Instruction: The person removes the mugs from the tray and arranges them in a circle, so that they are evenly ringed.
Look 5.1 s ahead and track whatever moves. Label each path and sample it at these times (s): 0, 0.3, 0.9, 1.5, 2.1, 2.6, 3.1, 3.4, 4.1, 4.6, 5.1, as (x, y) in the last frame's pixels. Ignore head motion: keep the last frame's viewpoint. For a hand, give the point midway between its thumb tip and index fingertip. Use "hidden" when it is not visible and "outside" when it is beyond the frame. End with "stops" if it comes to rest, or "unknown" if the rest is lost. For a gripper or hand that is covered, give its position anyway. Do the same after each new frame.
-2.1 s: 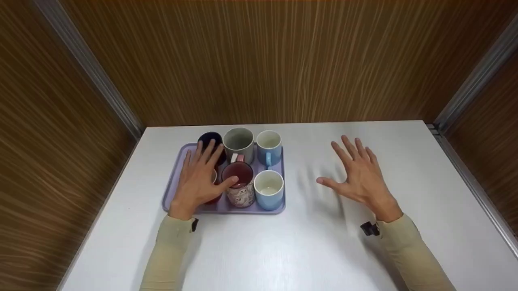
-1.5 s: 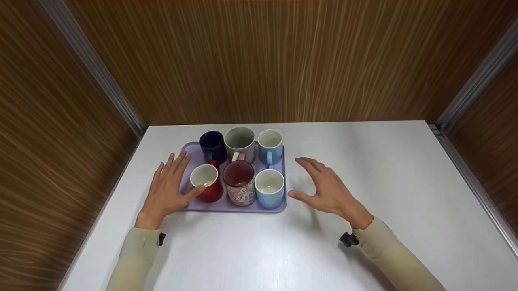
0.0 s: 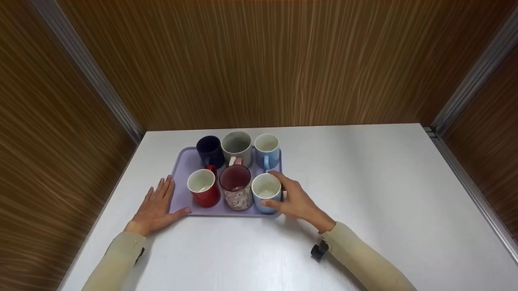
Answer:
light blue mug: (266, 192) (269, 191) (280, 178) (303, 161) (326, 151) (337, 151) (338, 154) stops
right hand: (267, 187) (269, 183) (282, 171) (306, 153) (329, 142) (341, 141) (343, 143) (344, 144) (342, 146) (340, 141) (287, 153)

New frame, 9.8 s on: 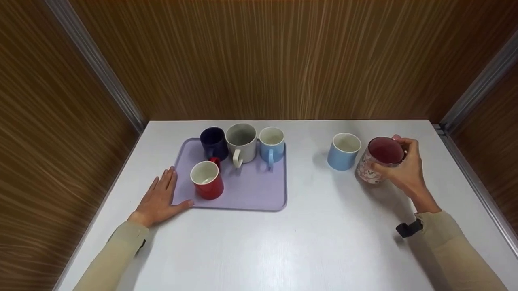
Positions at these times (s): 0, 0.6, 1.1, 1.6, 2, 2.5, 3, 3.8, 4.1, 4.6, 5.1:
right hand: (389, 148) (383, 152) (381, 150) (382, 149) (360, 143) (294, 142) (253, 150) (217, 172) (211, 176) stops

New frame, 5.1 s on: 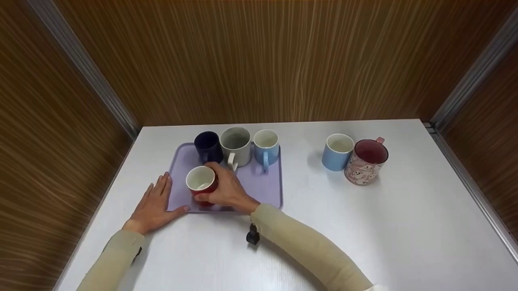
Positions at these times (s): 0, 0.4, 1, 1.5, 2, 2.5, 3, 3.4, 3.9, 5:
red mug with white interior: (202, 184) (204, 185) (231, 179) (270, 175) (311, 178) (344, 191) (365, 196) (372, 197) (369, 194) (366, 189)
right hand: (205, 181) (205, 183) (233, 174) (271, 169) (314, 172) (344, 185) (368, 190) (376, 191) (373, 188) (374, 187)

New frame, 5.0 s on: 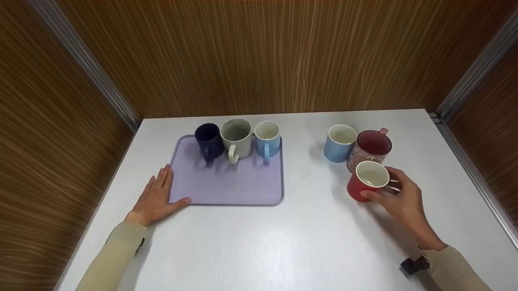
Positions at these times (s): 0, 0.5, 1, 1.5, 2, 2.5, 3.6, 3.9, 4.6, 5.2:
light blue mug: (268, 139) (268, 139) (268, 139) (268, 139) (268, 139) (267, 138) (271, 138) (274, 139) (293, 145) (310, 149)
right hand: (376, 178) (375, 178) (371, 168) (312, 151) (278, 151) (270, 152) (277, 153) (284, 154) (308, 160) (321, 165)

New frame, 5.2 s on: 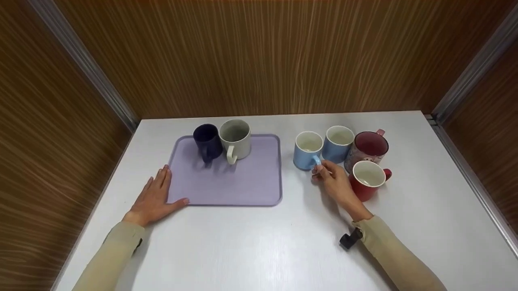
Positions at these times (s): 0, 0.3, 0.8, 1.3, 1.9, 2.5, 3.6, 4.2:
right hand: (319, 166) (321, 166) (328, 165) (334, 159) (335, 156) (294, 146) (232, 154) (238, 157)

